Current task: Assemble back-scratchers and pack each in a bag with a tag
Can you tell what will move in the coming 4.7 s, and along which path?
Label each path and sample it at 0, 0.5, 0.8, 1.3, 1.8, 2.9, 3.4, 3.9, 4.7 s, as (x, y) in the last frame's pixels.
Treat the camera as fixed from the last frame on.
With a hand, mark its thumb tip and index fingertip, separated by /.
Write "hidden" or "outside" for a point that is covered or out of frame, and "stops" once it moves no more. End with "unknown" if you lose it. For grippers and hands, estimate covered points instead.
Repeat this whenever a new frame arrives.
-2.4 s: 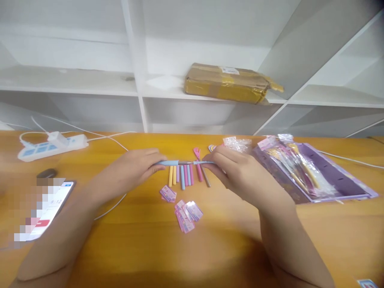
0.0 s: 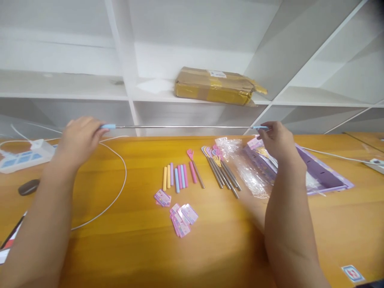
light blue telescopic back-scratcher: (182, 126) (187, 127) (186, 127) (184, 132) (181, 139) (171, 161) (170, 151) (174, 130) (180, 129)
left hand: (105, 129)/(106, 128) (105, 131)/(108, 130) (102, 131)/(107, 131) (129, 141)/(132, 139) (144, 148)/(147, 146) (148, 167)/(144, 170) (125, 153)/(121, 160) (70, 138)/(58, 142) (71, 139)/(66, 143)
right hand: (260, 132)/(261, 128) (265, 129)/(262, 128) (264, 128)/(261, 128) (236, 127)/(233, 127) (219, 134)/(212, 132) (187, 161)/(188, 161) (197, 151)/(202, 151) (262, 124)/(268, 128) (267, 135)/(264, 131)

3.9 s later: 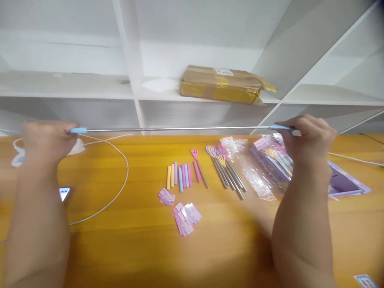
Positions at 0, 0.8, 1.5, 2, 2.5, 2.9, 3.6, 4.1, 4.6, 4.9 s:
light blue telescopic back-scratcher: (179, 129) (185, 127) (183, 131) (180, 137) (180, 146) (176, 157) (172, 159) (170, 152) (171, 141) (170, 137)
left hand: (79, 135)/(68, 139) (79, 136)/(75, 140) (101, 138)/(99, 145) (112, 144)/(111, 151) (119, 151)/(122, 162) (140, 161)/(142, 167) (149, 160)/(150, 164) (143, 154)/(143, 158) (126, 145)/(123, 149) (116, 142)/(116, 145)
right hand: (270, 123)/(276, 127) (276, 134)/(272, 130) (248, 131)/(251, 129) (231, 132)/(232, 133) (229, 140)/(225, 142) (210, 154)/(203, 156) (186, 158)/(185, 160) (193, 151)/(191, 154) (218, 139)/(215, 140) (239, 134)/(232, 134)

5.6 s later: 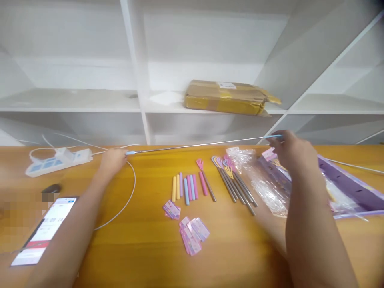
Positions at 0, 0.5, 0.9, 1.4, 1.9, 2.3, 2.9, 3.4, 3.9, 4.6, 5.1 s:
light blue telescopic back-scratcher: (199, 145) (200, 146) (178, 167) (179, 170) (176, 168) (180, 144) (183, 145) (183, 145) (182, 144) (177, 170) (177, 172)
left hand: (123, 155)/(124, 158) (129, 157)/(129, 161) (154, 172)/(155, 177) (155, 175)/(154, 181) (152, 173)/(152, 177) (123, 154)/(124, 158) (111, 151)/(112, 154) (113, 151)/(114, 154) (108, 148)/(108, 153) (153, 170)/(155, 174) (154, 174)/(156, 179)
right hand: (269, 140)/(270, 140) (269, 147)/(264, 144) (205, 168)/(200, 167) (198, 169)/(200, 173) (198, 165)/(191, 167) (238, 140)/(230, 140) (254, 142)/(249, 139) (256, 139)/(254, 137) (260, 143)/(251, 140) (205, 169)/(199, 166) (203, 181)/(196, 177)

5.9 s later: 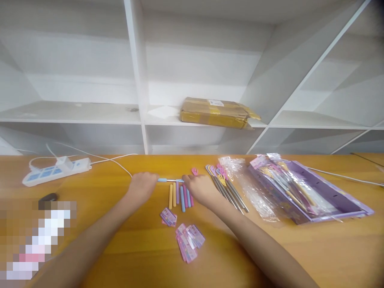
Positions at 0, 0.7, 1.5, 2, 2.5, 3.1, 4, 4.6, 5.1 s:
light blue telescopic back-scratcher: (171, 180) (170, 169) (175, 154) (186, 153) (192, 155) (172, 180) (161, 181) (193, 217) (193, 212)
clear plastic bag: hidden hidden hidden hidden hidden hidden (243, 177) (155, 209) (169, 216)
left hand: (149, 179)/(152, 183) (142, 169)/(143, 172) (100, 152)/(101, 158) (112, 155)/(111, 159) (120, 158)/(118, 162) (154, 185)/(153, 189) (161, 195)/(161, 197) (184, 240)/(193, 227) (194, 233)/(198, 238)
right hand: (191, 183)/(189, 183) (200, 172)/(195, 171) (249, 154)/(242, 150) (253, 156)/(249, 155) (250, 153)/(256, 154) (192, 183)/(194, 184) (270, 194)/(267, 194) (183, 254)/(170, 242) (194, 210)/(191, 215)

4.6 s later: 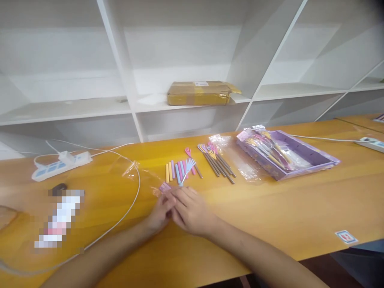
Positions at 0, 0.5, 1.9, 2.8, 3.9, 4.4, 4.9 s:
light blue telescopic back-scratcher: (182, 181) (184, 179) (187, 182) (186, 184) (172, 180) (164, 178) (162, 179)
clear plastic bag: (150, 178) (163, 185) (128, 158) (133, 168) (140, 174) (136, 175) (149, 178)
left hand: (175, 196)/(184, 190) (185, 194)/(190, 199) (154, 162)/(149, 166) (170, 179)/(169, 176) (169, 177)/(168, 178) (168, 177)/(168, 180) (169, 180)/(170, 184)
right hand: (176, 206)/(164, 199) (184, 177)/(183, 183) (191, 185)/(186, 181) (186, 187)/(182, 179) (185, 184)/(188, 176) (194, 187)/(186, 179) (190, 187)/(185, 183)

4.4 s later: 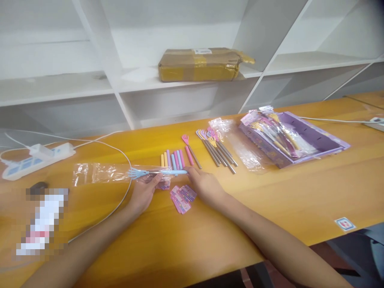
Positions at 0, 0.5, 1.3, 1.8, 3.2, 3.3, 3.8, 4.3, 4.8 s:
light blue telescopic back-scratcher: (158, 172) (156, 174) (151, 175) (152, 170) (158, 176) stops
clear plastic bag: (123, 174) (139, 174) (146, 172) (149, 167) (151, 170) (150, 170) (151, 171) (153, 170) (154, 170)
left hand: (162, 173)/(163, 175) (163, 176)/(165, 178) (170, 187)/(172, 187) (171, 187)/(172, 186) (177, 195)/(176, 196) (177, 195)/(177, 195) (179, 199)/(181, 193) (177, 200)/(179, 197) (178, 199)/(177, 197)
right hand: (192, 179)/(183, 171) (187, 181)/(181, 178) (180, 204)/(182, 189) (182, 200)/(180, 201) (179, 185)/(183, 183) (179, 185)/(184, 184) (175, 193)/(187, 195) (175, 194)/(178, 203) (176, 193)/(177, 205)

